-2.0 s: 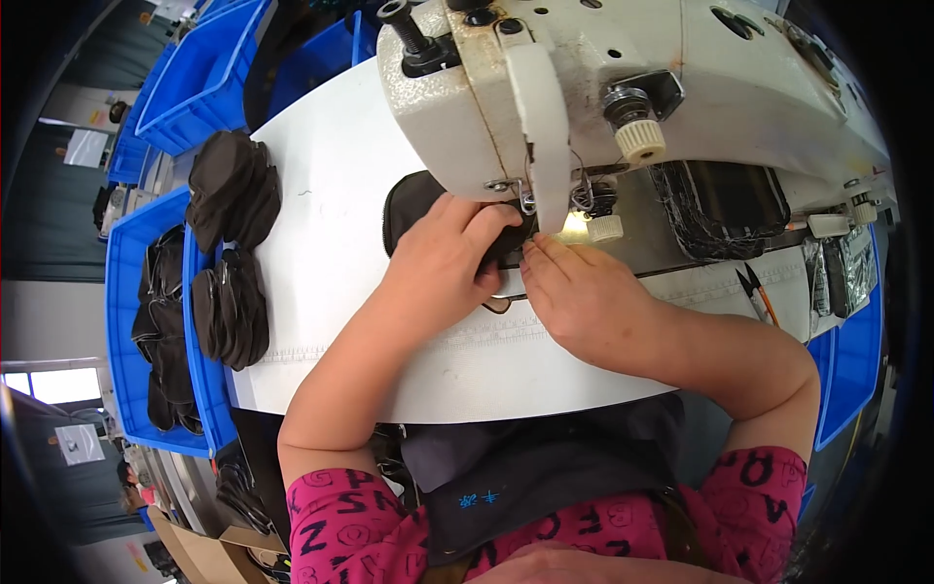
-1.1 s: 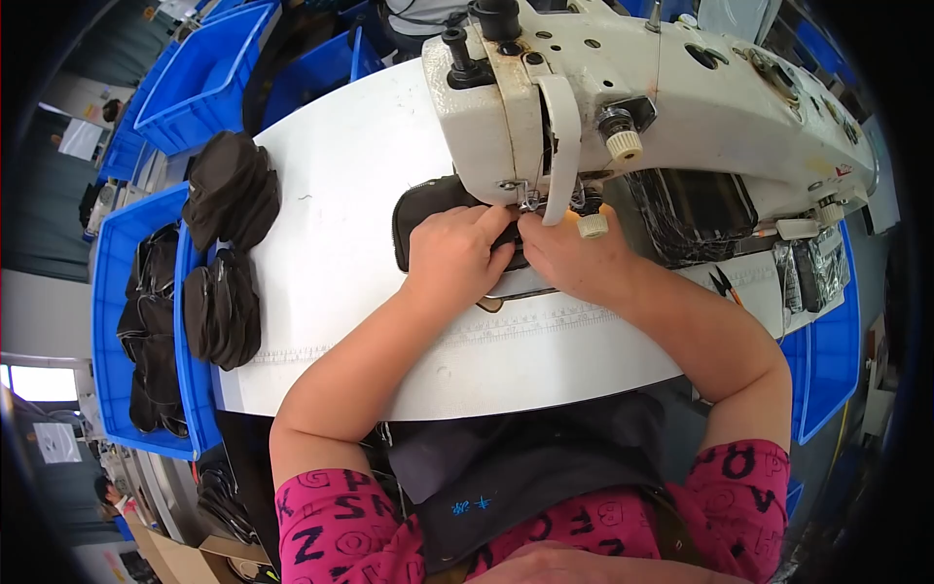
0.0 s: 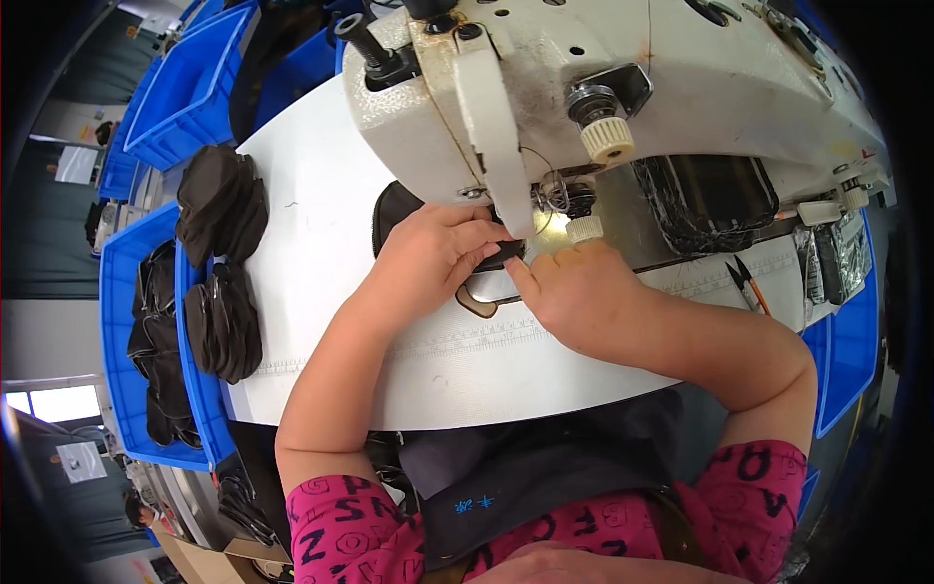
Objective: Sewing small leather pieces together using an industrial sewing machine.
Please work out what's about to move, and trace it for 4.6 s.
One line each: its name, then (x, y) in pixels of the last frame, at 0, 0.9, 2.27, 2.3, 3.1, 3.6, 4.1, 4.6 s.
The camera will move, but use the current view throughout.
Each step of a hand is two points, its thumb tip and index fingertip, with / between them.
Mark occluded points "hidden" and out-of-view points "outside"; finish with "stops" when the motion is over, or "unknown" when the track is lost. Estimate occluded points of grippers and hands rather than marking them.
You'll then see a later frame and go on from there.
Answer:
black zippered pouch: (447, 226) (440, 225) (436, 226) (436, 227) (436, 238) (437, 249) (446, 243) (447, 245)
left hand: (492, 251)/(504, 237) (490, 233)/(497, 218) (497, 226)/(493, 215) (496, 224)/(494, 214) (465, 264)/(479, 230) (475, 264)/(508, 230) (481, 267)/(501, 236) (489, 248)/(507, 225)
right hand: (545, 293)/(525, 265) (549, 280)/(514, 246) (547, 272)/(515, 244) (548, 272)/(516, 242) (539, 275)/(505, 237) (542, 282)/(523, 256) (549, 280)/(524, 249) (549, 284)/(522, 251)

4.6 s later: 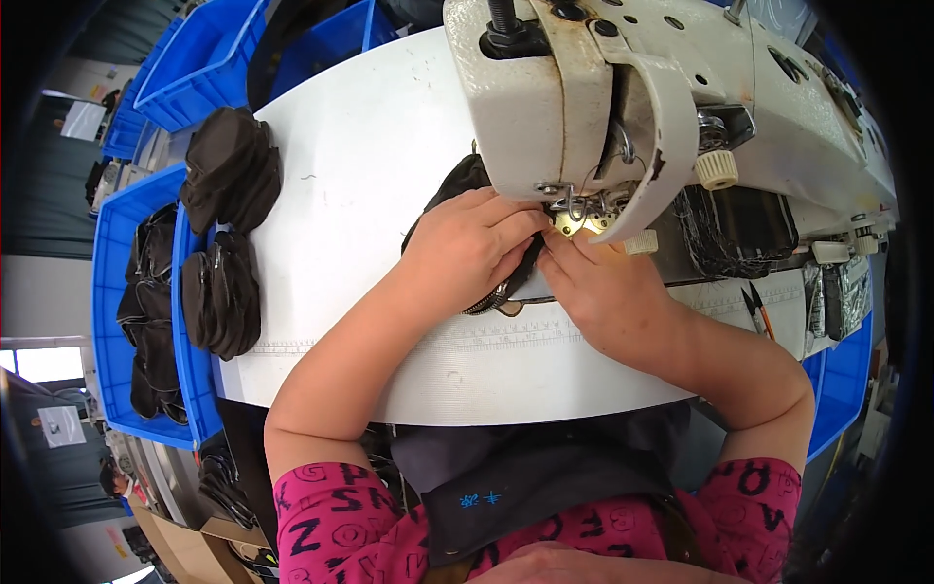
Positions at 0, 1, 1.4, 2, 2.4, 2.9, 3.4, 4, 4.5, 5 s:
black zippered pouch: (477, 237) (495, 258) (497, 250) (493, 242) (488, 249) (492, 250) (491, 261) (493, 248) (491, 233) (491, 237)
left hand: (521, 244)/(542, 224) (530, 247)/(534, 219) (543, 310)/(545, 233) (513, 287)/(517, 240) (472, 242)/(495, 230) (524, 264)/(534, 249) (519, 287)/(541, 252) (526, 276)/(545, 238) (519, 276)/(536, 243) (528, 272)/(547, 250)
right hand: (575, 288)/(552, 252) (583, 270)/(567, 250) (582, 267)/(565, 241) (551, 314)/(541, 294) (548, 298)/(532, 275) (551, 324)/(549, 307) (564, 331)/(567, 314) (568, 319)/(564, 300) (572, 309)/(566, 286) (577, 320)/(563, 281)

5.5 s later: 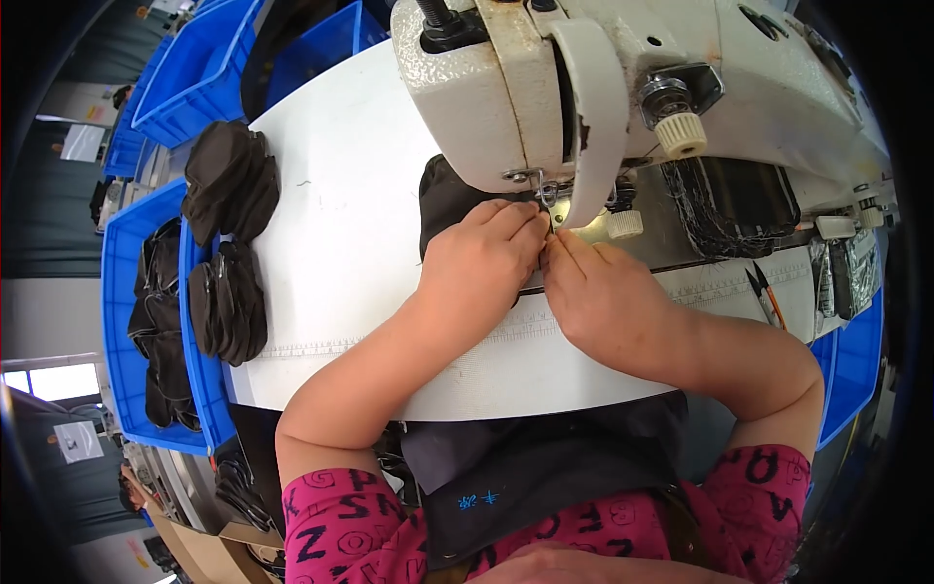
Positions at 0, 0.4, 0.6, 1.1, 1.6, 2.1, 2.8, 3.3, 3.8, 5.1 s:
left hand: (530, 247)/(543, 217) (494, 239)/(507, 219) (501, 261)/(518, 242) (526, 229)/(534, 208) (519, 250)/(536, 224) (528, 256)/(546, 224) (517, 259)/(534, 231) (514, 256)/(540, 227) (521, 241)/(538, 211) (508, 244)/(533, 219)
right hand: (575, 296)/(560, 260) (571, 281)/(562, 257) (578, 274)/(570, 257) (563, 267)/(559, 252) (569, 283)/(556, 257) (578, 290)/(567, 263) (569, 282)/(546, 245) (568, 282)/(550, 250) (574, 263)/(549, 221) (574, 265)/(551, 229)

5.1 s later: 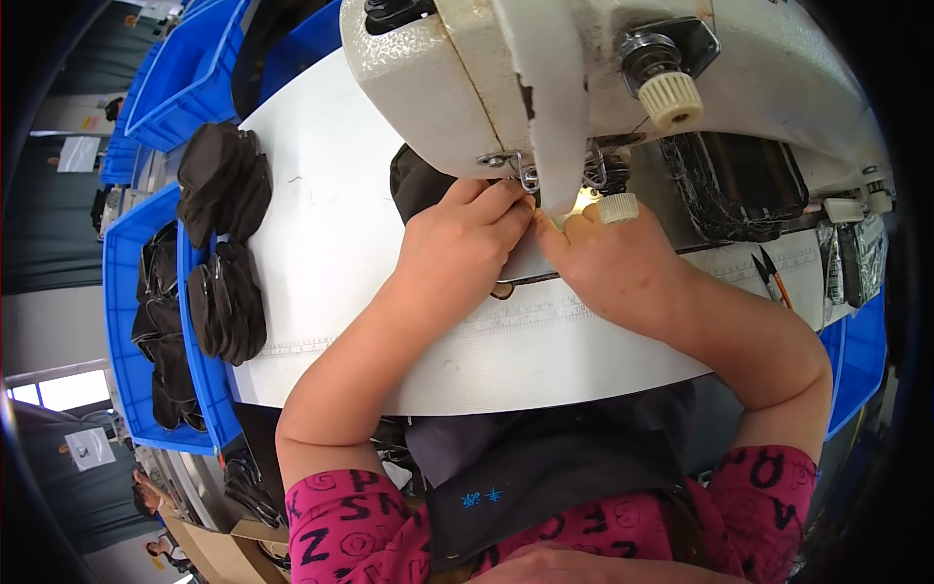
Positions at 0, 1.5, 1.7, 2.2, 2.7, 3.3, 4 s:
black zippered pouch: (458, 199) (453, 218) (454, 216) (461, 225) (466, 229) stops
left hand: (501, 233)/(525, 206) (512, 225)/(528, 198) (491, 208)/(509, 184) (485, 219)/(509, 207) (494, 277)/(533, 217) (491, 264)/(508, 219) (503, 252)/(516, 231)
right hand: (570, 252)/(545, 215) (573, 243)/(559, 225) (550, 270)/(536, 243) (546, 280)/(537, 262) (553, 283)/(543, 263) (548, 294)/(536, 264) (544, 296)/(540, 270)

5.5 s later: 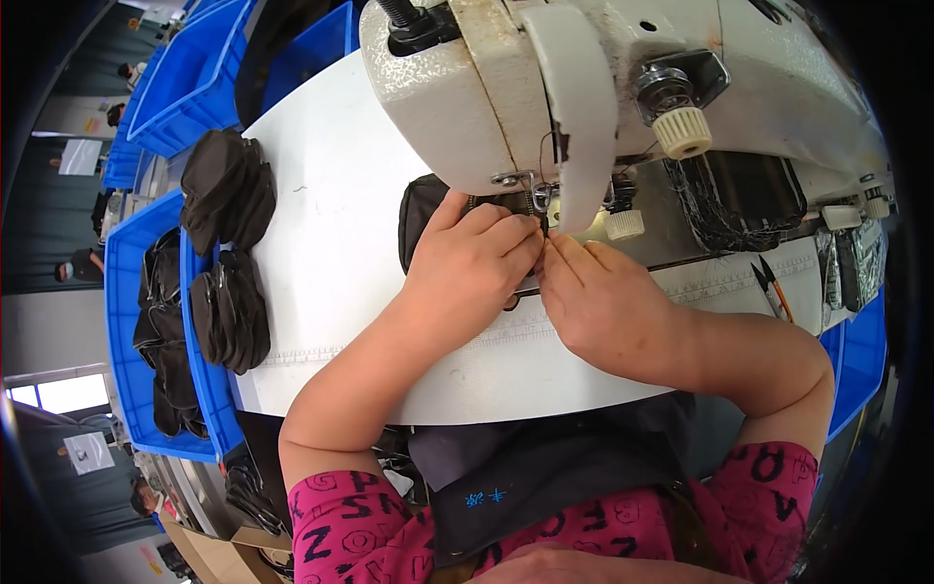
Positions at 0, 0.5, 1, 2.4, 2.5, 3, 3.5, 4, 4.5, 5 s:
black zippered pouch: (473, 234) (473, 231) (473, 228) (470, 225) (468, 223) (467, 222) (457, 212) (459, 206) (458, 220) (457, 224)
left hand: (512, 262)/(534, 236) (513, 261)/(534, 239) (523, 250)/(537, 233) (520, 255)/(538, 229) (521, 249)/(534, 222) (519, 249)/(533, 223) (504, 242)/(506, 217) (507, 231)/(508, 210) (503, 225)/(510, 199) (497, 220)/(499, 202)
right hand: (573, 300)/(558, 263) (575, 297)/(559, 256) (578, 295)/(571, 276) (573, 283)/(570, 274) (573, 276)/(567, 267) (574, 266)/(564, 249) (578, 254)/(548, 217) (576, 259)/(541, 226) (567, 263)/(543, 233) (559, 272)/(538, 243)

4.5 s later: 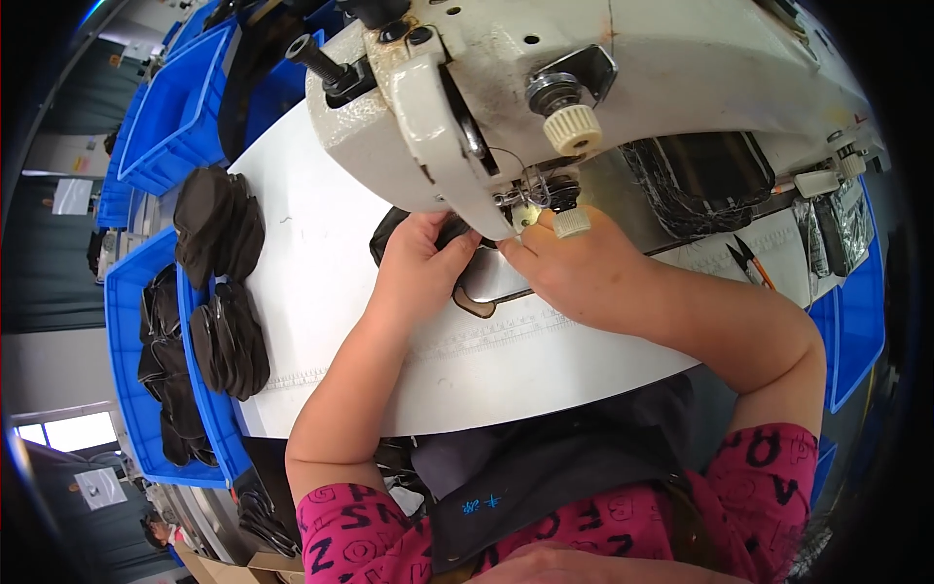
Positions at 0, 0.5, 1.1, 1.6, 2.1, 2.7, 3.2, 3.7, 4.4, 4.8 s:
black zippered pouch: (432, 237) (431, 241) (435, 240) (431, 244) (432, 243) (433, 241) (436, 241) (437, 246) (440, 249) (454, 265)
left hand: (476, 237)/(480, 211) (469, 233)/(469, 216) (486, 245)/(483, 226) (480, 244)/(484, 225) (486, 244)/(492, 227) (482, 267)/(505, 230) (482, 262)/(495, 221) (486, 263)/(500, 225) (492, 267)/(497, 227) (508, 266)/(508, 222)
right hand: (541, 266)/(514, 241) (534, 277)/(510, 251) (536, 273)/(529, 259) (537, 276)/(534, 267) (540, 281)/(536, 271) (540, 277)/(531, 263) (548, 268)/(540, 256) (551, 266)/(542, 256) (555, 258)/(543, 248) (566, 253)/(560, 250)

